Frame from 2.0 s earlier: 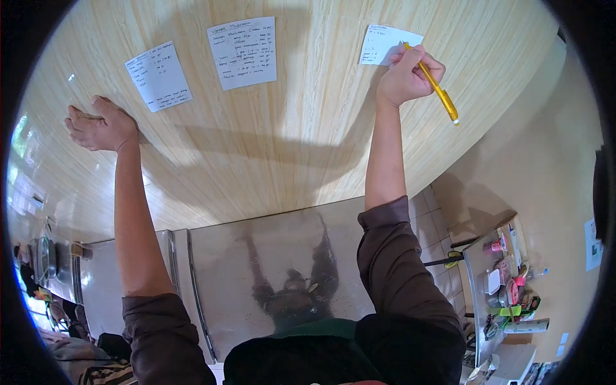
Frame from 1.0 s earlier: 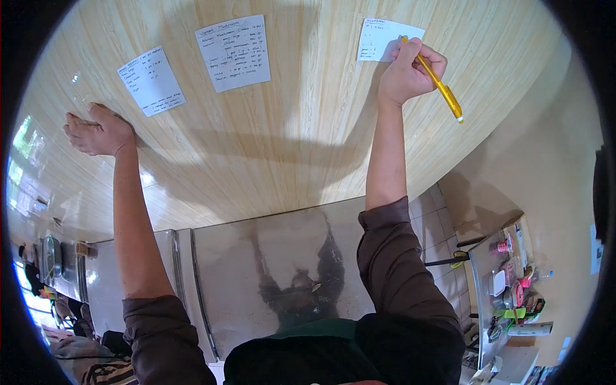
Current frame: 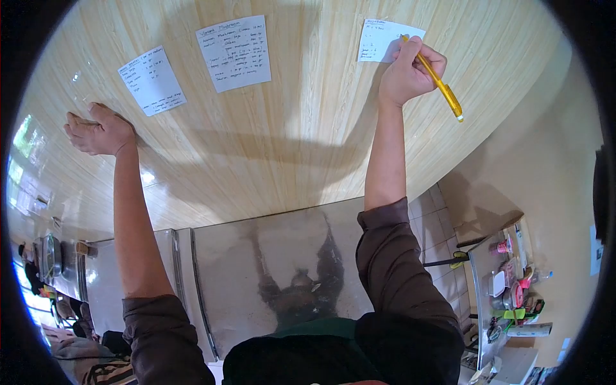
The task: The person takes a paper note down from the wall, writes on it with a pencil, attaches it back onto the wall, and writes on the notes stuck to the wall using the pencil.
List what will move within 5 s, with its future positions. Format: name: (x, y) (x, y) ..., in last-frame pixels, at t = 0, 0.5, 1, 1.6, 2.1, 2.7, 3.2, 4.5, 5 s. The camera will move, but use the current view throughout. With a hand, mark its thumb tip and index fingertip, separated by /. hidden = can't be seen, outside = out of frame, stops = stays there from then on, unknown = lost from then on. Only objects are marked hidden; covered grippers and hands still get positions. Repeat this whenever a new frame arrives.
yellow mechanical pencil: (436, 79) (437, 80) (438, 80) (440, 80) (440, 81) (374, 280) (361, 291) stops
right hand: (411, 37)/(415, 49) (414, 41)/(417, 51) (416, 41)/(420, 51) (417, 42)/(420, 53) (423, 42)/(426, 52) (375, 274)/(387, 272) (361, 288)/(377, 288) stops

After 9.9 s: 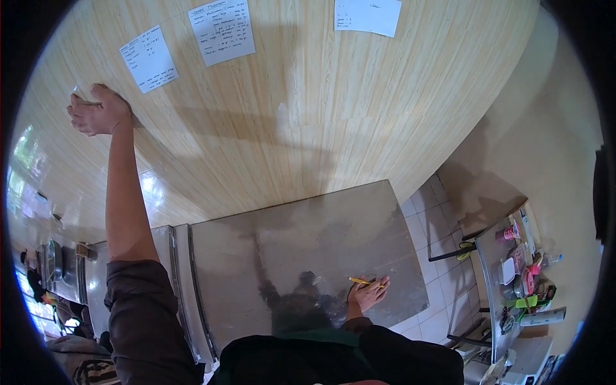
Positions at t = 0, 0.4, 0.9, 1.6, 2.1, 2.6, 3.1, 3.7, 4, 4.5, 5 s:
yellow mechanical pencil: (364, 282) (364, 282) (366, 283) (367, 288) (401, 335) (407, 318) (404, 316) (393, 318) (397, 321) (396, 316) (399, 324)
left hand: (98, 82)/(74, 96) (98, 82)/(75, 94) (98, 82)/(77, 98) (192, 246)/(194, 239) (280, 354)/(272, 348) (283, 353)/(273, 343) (288, 356)/(274, 340) (284, 362)/(276, 345) (281, 357)/(275, 343) stops
right hand: (365, 279)/(380, 278) (365, 279)/(381, 279) (366, 280)/(381, 280) (364, 286)/(379, 283) (400, 333)/(405, 334) (408, 317)/(413, 313) (407, 313)/(413, 308) (394, 319)/(400, 311) (395, 322)/(402, 313) (392, 324)/(399, 308) (396, 326)/(407, 309)

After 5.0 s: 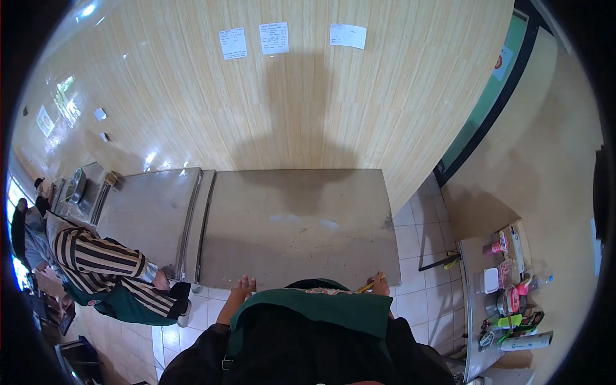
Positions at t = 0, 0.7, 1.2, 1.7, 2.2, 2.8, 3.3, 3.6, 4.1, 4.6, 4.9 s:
yellow mechanical pencil: (368, 287) (369, 286) (370, 286) (371, 284) (381, 282) (381, 280) (378, 278) (378, 280) (376, 286) (373, 293) (373, 292)
left hand: (254, 294)/(253, 281) (262, 300)/(254, 278) (288, 248)/(289, 240) unknown
right hand: (365, 288)/(377, 272) (363, 292)/(374, 279) (366, 292)/(380, 273) (368, 286)/(376, 280) (379, 282)/(385, 279) (382, 282)/(388, 280) (380, 277)/(386, 276) (381, 280)/(387, 277) (378, 286)/(384, 283) (374, 291)/(382, 285) (373, 291)/(380, 286)

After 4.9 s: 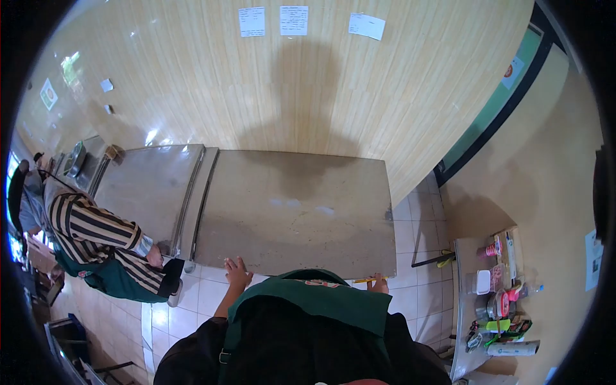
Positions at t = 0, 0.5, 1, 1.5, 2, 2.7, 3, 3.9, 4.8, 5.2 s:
yellow mechanical pencil: (368, 280) (370, 275) (372, 276) (372, 274) (372, 269) (369, 272) (372, 267) (366, 242) (375, 53) (357, 47)
left hand: (253, 274)/(238, 256) (253, 274)/(238, 256) (253, 272)/(243, 262) (269, 275)/(265, 273) (257, 279)/(256, 279) (264, 276)/(260, 274) (281, 250)/(275, 250) (356, 7)/outside (361, 12)/outside (358, 13)/outside
right hand: (368, 279)/(376, 275) (372, 273)/(378, 273) (372, 275)/(379, 274) (375, 273)/(379, 272) (375, 269)/(381, 268) (371, 274)/(378, 270) (373, 270)/(379, 267) (368, 241)/(373, 240) (373, 44)/(385, 38) (353, 37)/(364, 30)

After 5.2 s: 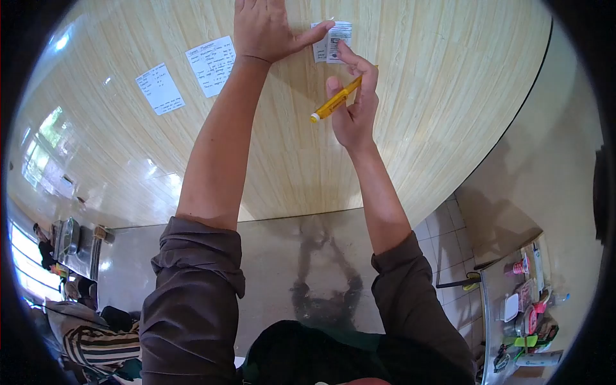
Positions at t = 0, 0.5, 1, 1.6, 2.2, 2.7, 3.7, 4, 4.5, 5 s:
yellow mechanical pencil: (338, 99) (392, 94) (374, 64) (369, 67) (369, 68) stops
right hand: (326, 80)/(346, 55) (374, 69)/(354, 48) (342, 39)/(354, 39) (335, 41)/(348, 42) (336, 42)/(348, 45) (339, 41)/(350, 44) stops

